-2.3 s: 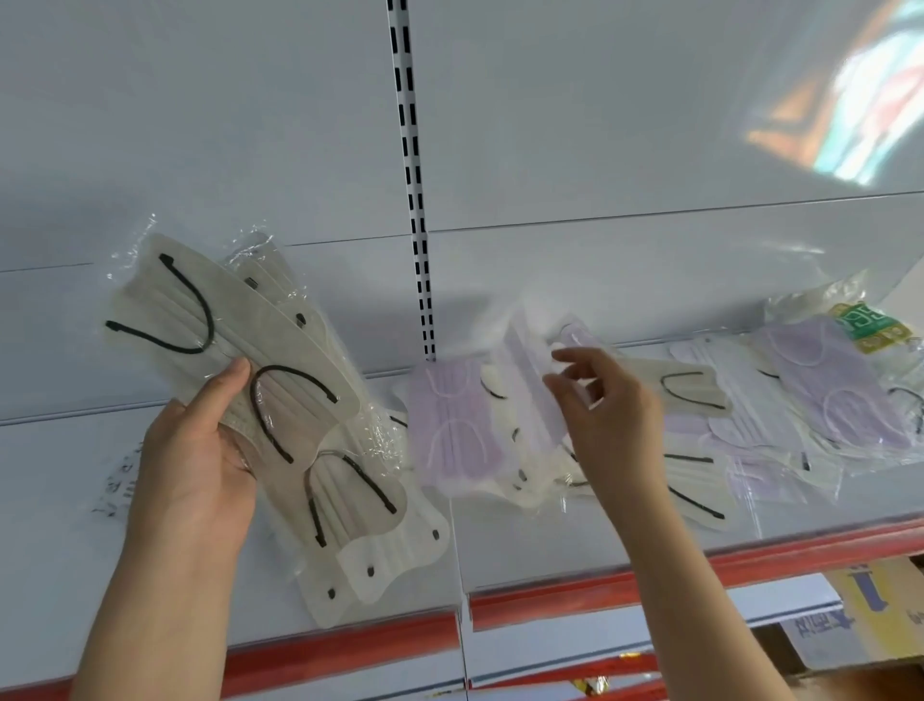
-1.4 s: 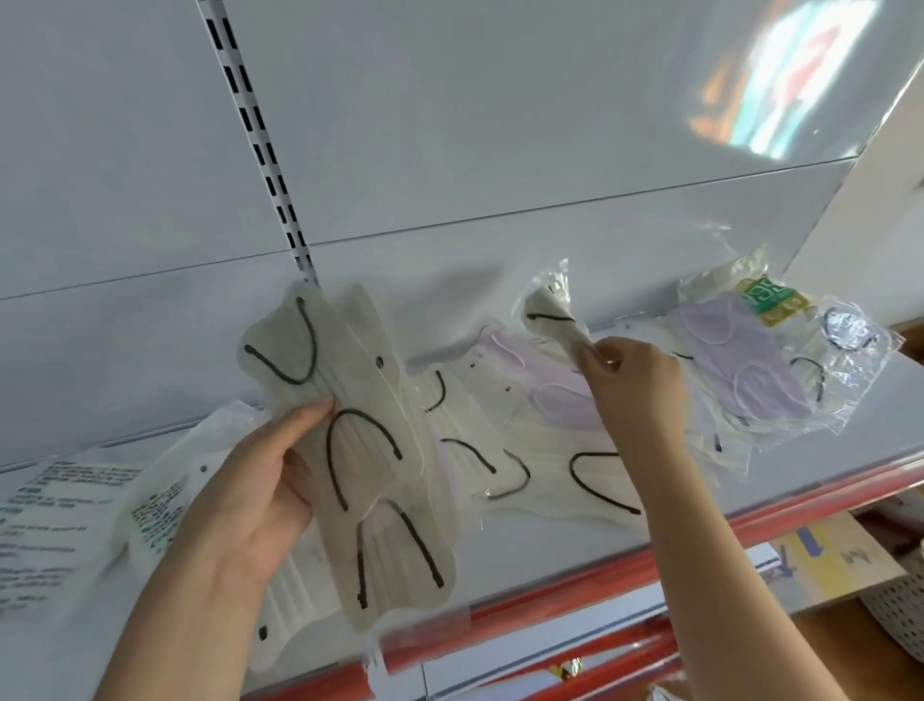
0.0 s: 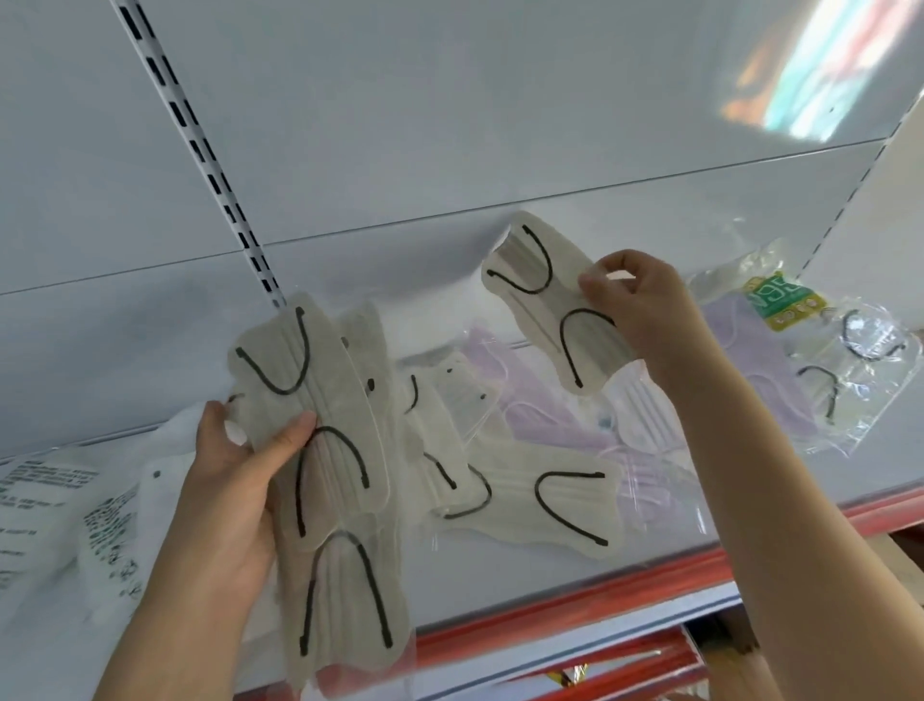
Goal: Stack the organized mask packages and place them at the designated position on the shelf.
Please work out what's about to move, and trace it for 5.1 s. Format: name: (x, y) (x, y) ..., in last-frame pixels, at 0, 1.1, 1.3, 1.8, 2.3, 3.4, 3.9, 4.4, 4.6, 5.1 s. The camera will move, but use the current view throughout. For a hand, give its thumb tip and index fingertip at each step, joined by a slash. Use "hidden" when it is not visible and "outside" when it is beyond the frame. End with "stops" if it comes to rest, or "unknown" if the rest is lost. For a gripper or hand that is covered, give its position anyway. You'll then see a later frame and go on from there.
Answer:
stack of beige masks: (329, 484) (348, 461) (348, 448) (345, 465) (339, 473) (226, 467) (291, 501) (308, 524) (330, 512) (324, 478)
beige mask with black loops: (556, 304) hidden hidden hidden hidden (477, 478) (496, 447) (389, 481) (404, 488) (396, 445)
purple mask packet: hidden (636, 301) (700, 246) (547, 304) (510, 386) stops
purple mask packet: hidden hidden hidden hidden hidden (559, 439) (611, 414) (611, 414) (611, 414) hidden
left hand: (305, 413)/(279, 383) (329, 408)/(332, 399) (329, 399)/(329, 389) (327, 415)/(321, 406) (317, 420)/(310, 408) (205, 411)/(206, 402) (246, 411)/(264, 395) (256, 437)/(343, 425) (310, 418)/(344, 402) (298, 393)/(314, 376)
right hand: (582, 274)/(585, 282) (612, 349)/(635, 340) (667, 335)/(693, 295) (523, 344)/(557, 305) (467, 405)/(491, 397) (586, 487)/(536, 472) (485, 501)/(472, 499) (461, 514)/(389, 559) (505, 472)/(434, 422) (423, 482)/(409, 453)

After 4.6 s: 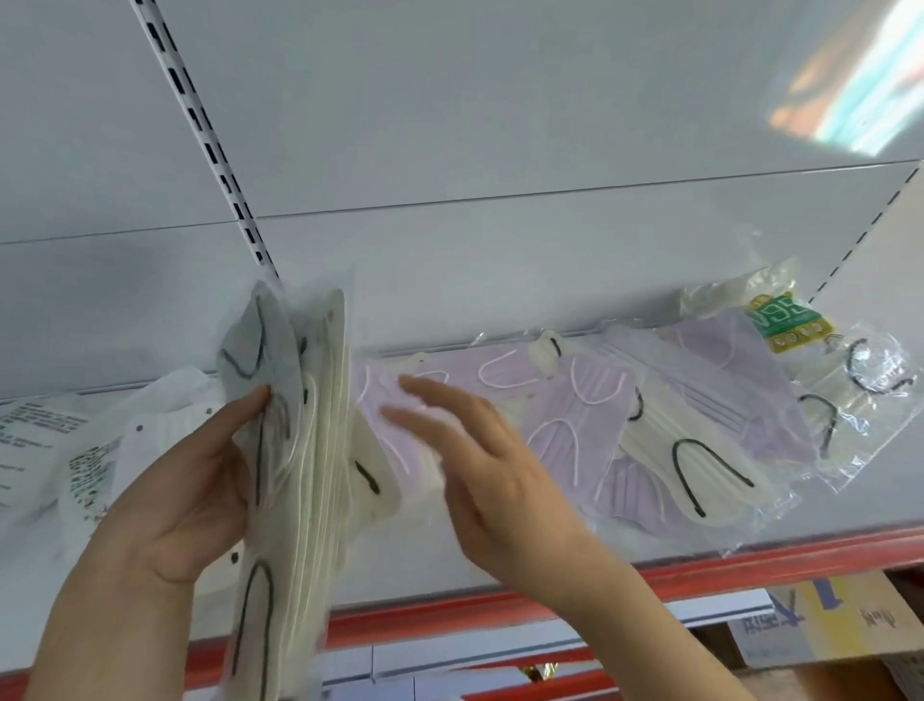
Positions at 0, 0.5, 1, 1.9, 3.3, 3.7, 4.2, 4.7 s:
stack of beige masks: (289, 484) (292, 451) (373, 448) (449, 433) (479, 426) (539, 425) (595, 338) (475, 419)
beige mask with black loops: (368, 470) (367, 427) (433, 438) (489, 425) (514, 420) (569, 432) hidden hidden
bunch of white masks: hidden hidden hidden hidden (775, 411) (772, 433) stops
bunch of purple masks: (736, 379) (736, 379) (736, 379) (736, 379) (736, 379) (601, 466) (470, 441) (344, 417)
left hand: (277, 391)/(317, 379) (267, 367)/(292, 352) (350, 362)/(367, 351) (417, 352)/(440, 351) (447, 343)/(459, 337) (490, 348)/(528, 341) (527, 315)/(480, 263) (479, 425)/(472, 400)
right hand: (464, 466)/(396, 408) (384, 466)/(379, 436) (491, 443)/(488, 432) (632, 430)/(642, 392) (750, 442)/(810, 403) (580, 463)/(603, 396) (592, 388)/(610, 282) (481, 474)/(497, 422)

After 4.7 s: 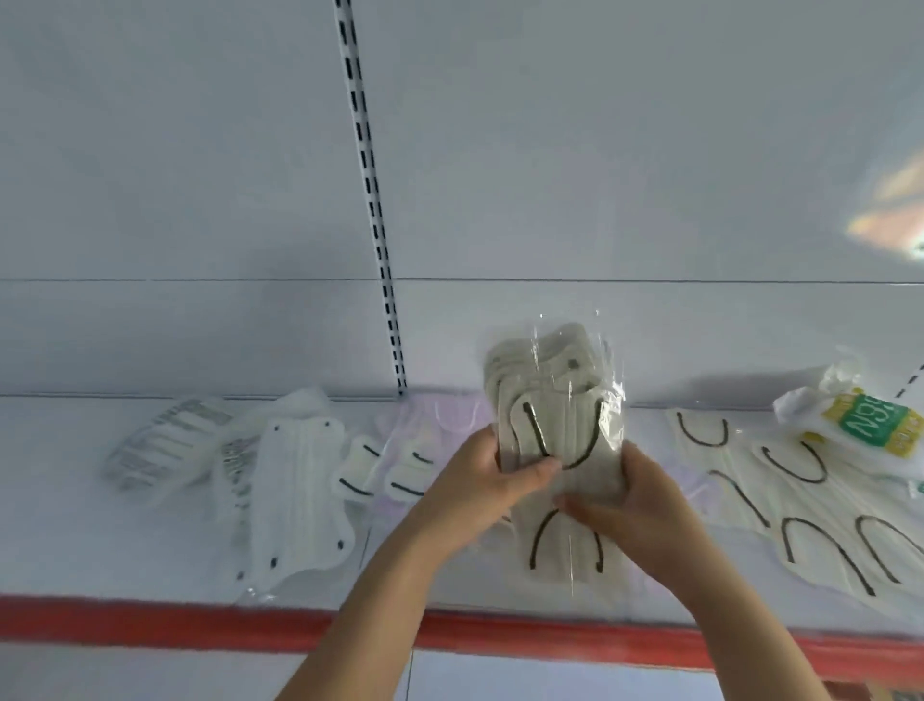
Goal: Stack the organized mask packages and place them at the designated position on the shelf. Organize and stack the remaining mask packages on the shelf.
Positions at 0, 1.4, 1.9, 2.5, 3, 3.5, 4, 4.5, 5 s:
stack of beige masks: (560, 448) outside outside outside stops
N95 mask packet: (162, 445) (162, 445) (162, 445) (162, 445) (162, 445) (93, 418) (14, 418) outside outside
white printed mask packet: (243, 463) (243, 463) (243, 463) (243, 463) (243, 463) (243, 463) outside outside outside
white mask with black loops: (299, 494) (299, 494) (299, 494) (299, 494) (299, 494) (299, 494) (227, 421) outside outside
left hand: (559, 459)/(553, 437) outside outside outside (58, 473)/(81, 433) (40, 396)/(99, 372) outside/(4, 395) outside outside
right hand: (553, 505)/(571, 462) outside outside outside (185, 439)/(231, 431) (73, 414)/(102, 445) (174, 411)/(200, 415) outside outside

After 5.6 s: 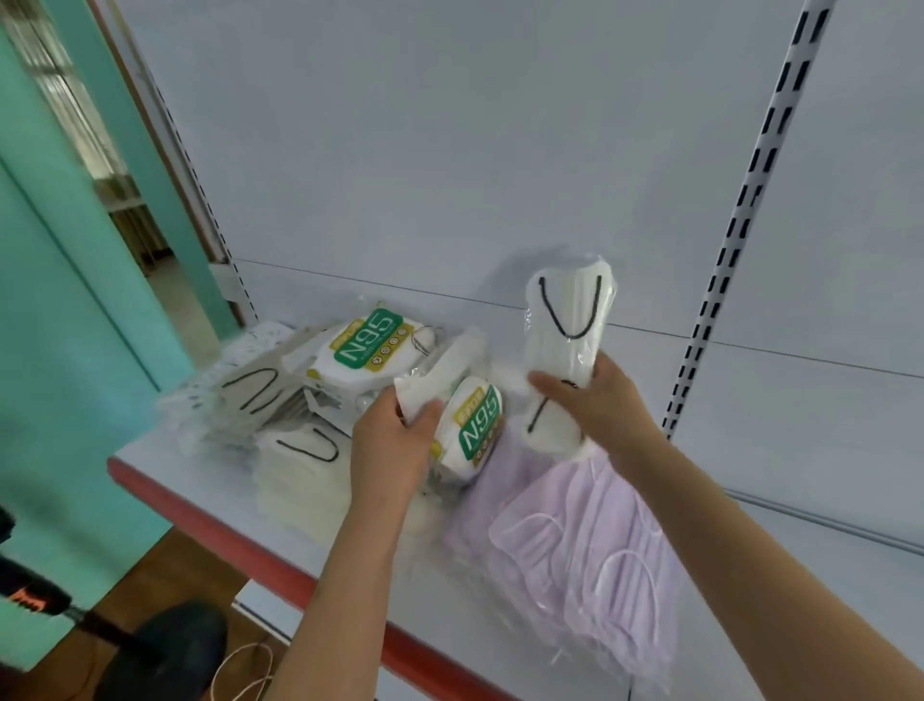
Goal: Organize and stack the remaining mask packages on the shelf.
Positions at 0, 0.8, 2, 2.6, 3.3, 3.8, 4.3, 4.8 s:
white mask with black loops: (563, 354) (275, 474) hidden hidden hidden hidden hidden hidden
left hand: (435, 398)/(428, 392) (278, 460)/(283, 456) outside outside outside outside outside outside
right hand: (530, 374)/(558, 362) (323, 554)/(324, 499) outside unknown

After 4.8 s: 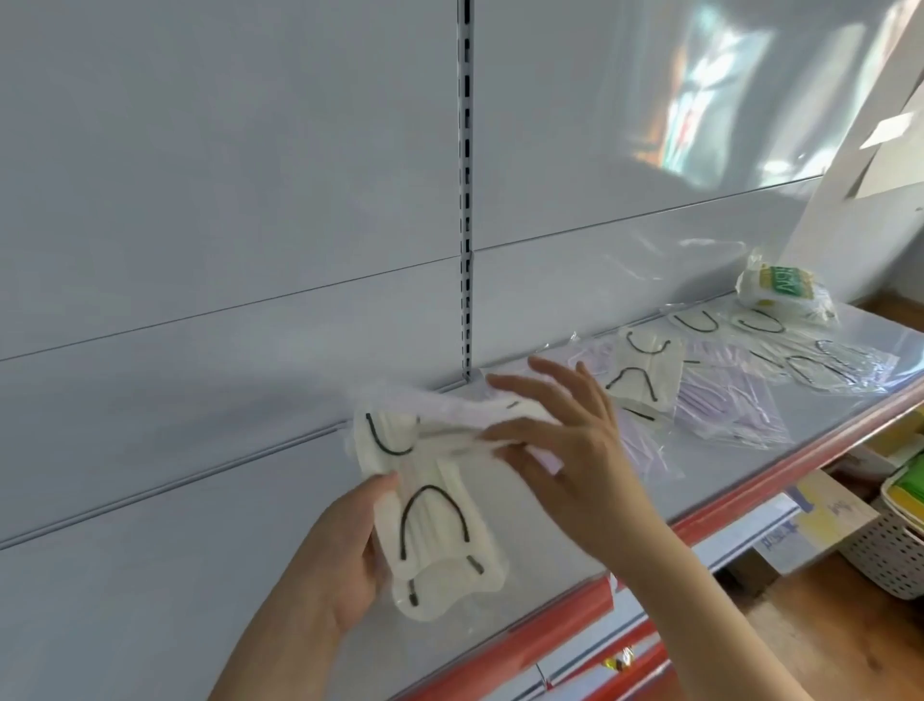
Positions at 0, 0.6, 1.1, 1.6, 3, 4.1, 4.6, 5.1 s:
stack of white masks: (426, 513) (368, 502) (391, 508) (532, 426) (470, 431) (239, 498) (371, 455) (568, 420)
white mask with black loops: (641, 371) (641, 371) (641, 371) (644, 366) (476, 450) hidden hidden hidden
pair of white masks: hidden hidden hidden hidden (555, 418) (555, 418) (542, 422) (521, 428)
bunch of purple masks: (566, 409) (566, 409) (566, 409) (566, 409) (518, 430) (374, 575) (400, 532) (400, 532)
left hand: (397, 470)/(421, 471) (377, 512)/(380, 483) (392, 488)/(407, 455) (514, 418)/(516, 417) (417, 438)/(419, 425) (191, 504)/(184, 462) (327, 454)/(318, 434) (517, 421)/(515, 414)
right hand: (493, 441)/(481, 439) (474, 468)/(472, 447) (400, 419)/(387, 394) (657, 382)/(646, 380) (518, 439)/(510, 376) (420, 520)/(407, 488) (554, 435)/(578, 406) (562, 381)/(567, 401)

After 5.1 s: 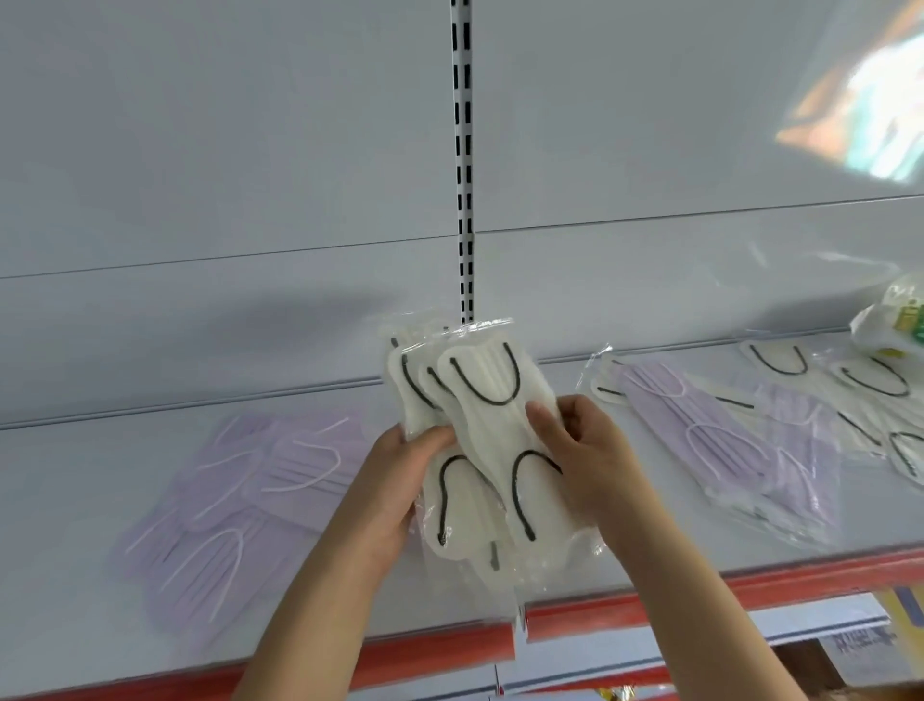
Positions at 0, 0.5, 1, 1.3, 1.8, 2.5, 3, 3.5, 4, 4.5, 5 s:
stack of white masks: (484, 445) (467, 446) (452, 414) (468, 430) (556, 448) (480, 385) (466, 389) (677, 431) (814, 364) (702, 373) (795, 393)
white mask with black loops: (707, 397) (707, 397) (707, 397) (671, 401) (590, 439) hidden hidden hidden hidden hidden hidden
bunch of white masks: (888, 412) (888, 412) (888, 412) (888, 412) (888, 412) (888, 412) (888, 412) (922, 410) (810, 345) hidden hidden
white mask with black loops: (808, 387) (808, 387) (808, 387) (808, 387) (808, 387) (808, 387) (808, 387) (808, 387) (808, 387) (807, 412) (786, 387)
patterned white masks: (772, 517) (772, 517) (772, 517) (772, 517) (772, 517) (772, 517) (687, 428) stops
purple mask packet: (690, 426) (675, 405) (582, 498) (584, 500) (584, 500) hidden hidden hidden hidden hidden hidden
purple mask packet: (798, 448) (798, 448) (798, 448) (798, 448) (798, 448) (574, 509) (623, 441) stops
left hand: (462, 429)/(470, 420) (464, 422)/(464, 416) (453, 383)/(452, 371) (466, 402)/(466, 393) (561, 420)/(554, 417) (477, 354)/(472, 332) (464, 368)/(462, 357) (681, 405)/(669, 401) (811, 346)/(824, 378) (714, 372)/(698, 357) (823, 378)/(781, 374)
right hand: (525, 397)/(534, 420) (645, 429)/(685, 416) (603, 406)/(602, 408) (662, 394)/(683, 370) (616, 411)/(636, 429) (557, 470)/(549, 466) (658, 454)/(694, 417) (834, 402)/(901, 414) (829, 389)/(814, 398) (811, 408)/(853, 408) (812, 412)/(829, 408)

